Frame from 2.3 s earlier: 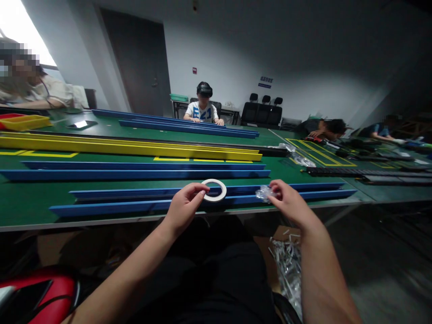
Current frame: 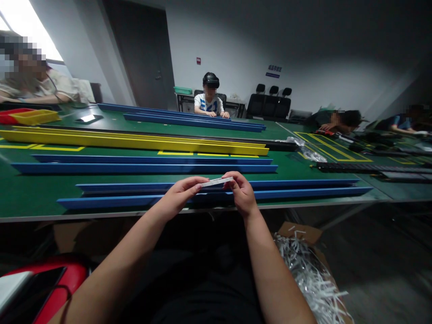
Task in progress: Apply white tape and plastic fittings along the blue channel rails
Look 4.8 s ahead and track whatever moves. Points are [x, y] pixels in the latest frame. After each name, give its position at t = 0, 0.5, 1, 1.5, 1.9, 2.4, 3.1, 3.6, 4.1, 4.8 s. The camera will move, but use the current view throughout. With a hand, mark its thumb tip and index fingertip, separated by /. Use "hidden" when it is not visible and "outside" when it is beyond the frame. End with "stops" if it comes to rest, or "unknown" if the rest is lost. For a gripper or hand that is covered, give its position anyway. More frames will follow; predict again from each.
white tape roll: [217, 182] [208, 190] [203, 191] [205, 190] [205, 190] [213, 184] [219, 177] [232, 176] [236, 174] [246, 178]
blue channel rail: [217, 193] [217, 193] [217, 193] [217, 193] [217, 193] [217, 193] [217, 193] [213, 195] [208, 195] [209, 195]
left hand: [203, 186]/[210, 182] [208, 188]/[210, 187] [205, 191]/[206, 190] [203, 192]/[208, 188] [205, 191]/[207, 189] [208, 193]/[207, 182] [211, 192]/[203, 164] [209, 200]/[205, 184] [209, 199]/[206, 183] [212, 198]/[204, 182]
right hand: [230, 180]/[224, 178] [208, 193]/[202, 182] [208, 195]/[202, 186] [211, 192]/[206, 185] [211, 193]/[206, 185] [216, 189]/[217, 174] [216, 188]/[217, 183] [237, 179]/[234, 176] [241, 178]/[238, 174] [257, 175]/[258, 178]

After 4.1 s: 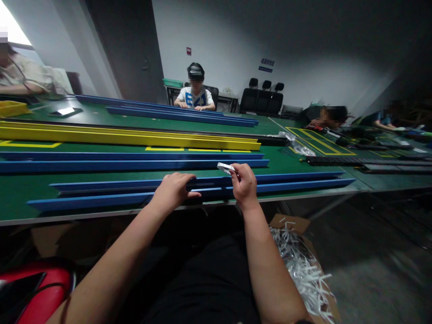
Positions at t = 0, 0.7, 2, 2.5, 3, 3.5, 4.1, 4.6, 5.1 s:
white tape roll: [227, 168] [238, 173] [212, 168] [199, 185] [208, 181] [210, 184] hidden hidden hidden
blue channel rail: [198, 191] [199, 191] [190, 190] [188, 191] stops
left hand: [200, 195]/[197, 179] [203, 193]/[195, 178] [178, 194]/[177, 179] [195, 186]/[194, 184] [184, 179]/[180, 182] [188, 185]/[187, 188] [195, 188]/[192, 191] [193, 199]/[192, 187] [189, 202]/[191, 186]
right hand: [232, 172]/[229, 168] [248, 170]/[249, 172] [217, 172]/[215, 168] [203, 188]/[197, 183] [215, 184]/[202, 181] [215, 186]/[208, 187] [214, 187]/[213, 190] stops

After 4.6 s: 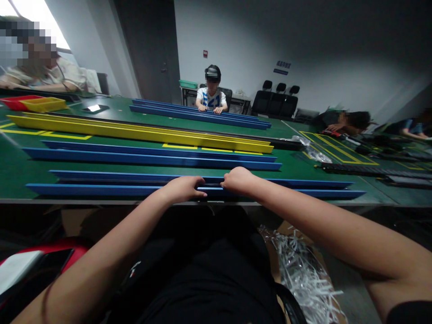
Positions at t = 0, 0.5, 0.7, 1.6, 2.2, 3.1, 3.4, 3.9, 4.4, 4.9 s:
blue channel rail: [200, 187] [199, 187] [199, 187] [198, 186] [197, 186] [199, 186] [199, 187] [196, 187] [195, 186] [177, 187]
left hand: [206, 196]/[205, 184] [202, 198]/[205, 183] [202, 196]/[205, 183] [202, 195]/[205, 183] [202, 196]/[202, 187] [206, 195]/[203, 188] [207, 196]/[203, 190] [208, 183]/[208, 176] [208, 184]/[206, 182] [190, 183]/[186, 182]
right hand: [230, 186]/[228, 188] [229, 186]/[227, 187] [229, 185]/[228, 187] [227, 186]/[224, 187] [226, 187]/[222, 189] [227, 186]/[224, 188] [229, 186]/[227, 188] [228, 186]/[224, 184] [233, 181]/[233, 177] [229, 181]/[238, 179]

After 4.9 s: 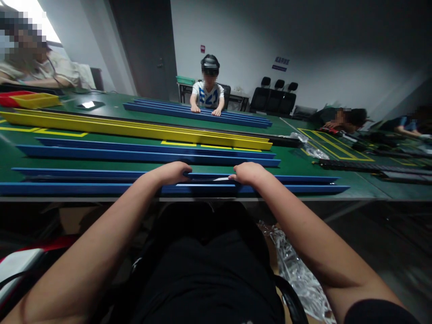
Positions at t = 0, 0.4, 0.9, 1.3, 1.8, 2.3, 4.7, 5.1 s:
white tape roll: [236, 178] [259, 177] [258, 179] [258, 179] [258, 180] [260, 180] hidden [256, 179]
blue channel rail: [178, 184] [175, 183] [176, 184] [178, 184] [176, 184] [174, 185] [143, 185] [143, 185]
left hand: [191, 180]/[186, 179] [186, 179]/[187, 178] [196, 180]/[195, 177] [206, 180]/[205, 178] [215, 180]/[214, 178] [215, 180]/[212, 178] [188, 181]/[186, 179] [189, 181]/[186, 179]

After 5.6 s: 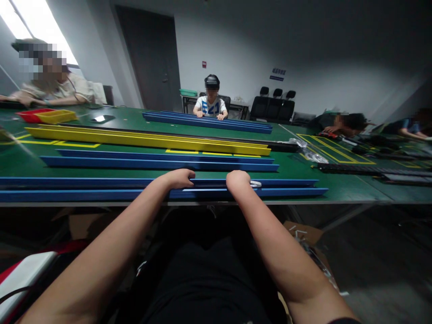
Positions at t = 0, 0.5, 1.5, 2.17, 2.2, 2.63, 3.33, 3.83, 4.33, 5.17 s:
blue channel rail: [151, 189] [152, 189] [151, 189] [140, 188] [140, 188] [136, 187] [132, 187] [132, 187] [133, 188] [140, 188]
left hand: [193, 185]/[193, 183] [205, 185]/[207, 182] [212, 185]/[210, 184] [194, 185]/[194, 184] [194, 185]/[195, 184] [194, 185]/[195, 184] [194, 185]/[195, 183] [194, 185]/[194, 183] [198, 186]/[199, 183] [213, 185]/[212, 185]
right hand: [233, 182]/[231, 181] [230, 183]/[232, 180] [227, 183]/[228, 180] [207, 185]/[215, 181] [209, 184]/[216, 181] [218, 179]/[224, 177] [230, 186]/[231, 182] [232, 185]/[231, 183] [232, 184]/[230, 182] [227, 184]/[230, 183]

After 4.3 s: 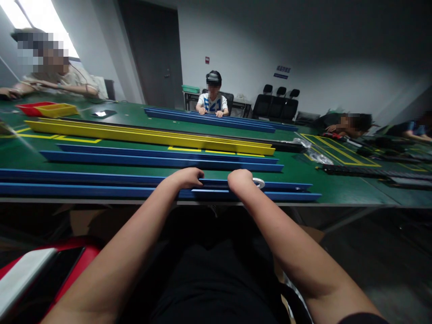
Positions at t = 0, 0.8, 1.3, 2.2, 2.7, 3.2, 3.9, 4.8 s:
white tape roll: [256, 184] [257, 185] [247, 185] [248, 184] [261, 182] stops
blue channel rail: [135, 186] [142, 186] [129, 185] [116, 184] [115, 185] [115, 185] [116, 185] [131, 184]
left hand: [201, 185]/[202, 183] [217, 185]/[215, 184] [205, 185]/[202, 184] [198, 185]/[197, 182] [198, 184]/[197, 183] [198, 184]/[197, 182] [205, 185]/[203, 184] [224, 185]/[223, 185]
right hand: [236, 185]/[233, 183] [231, 184]/[234, 183] [222, 183]/[223, 182] [231, 180]/[236, 180] [236, 189]/[239, 185] stops

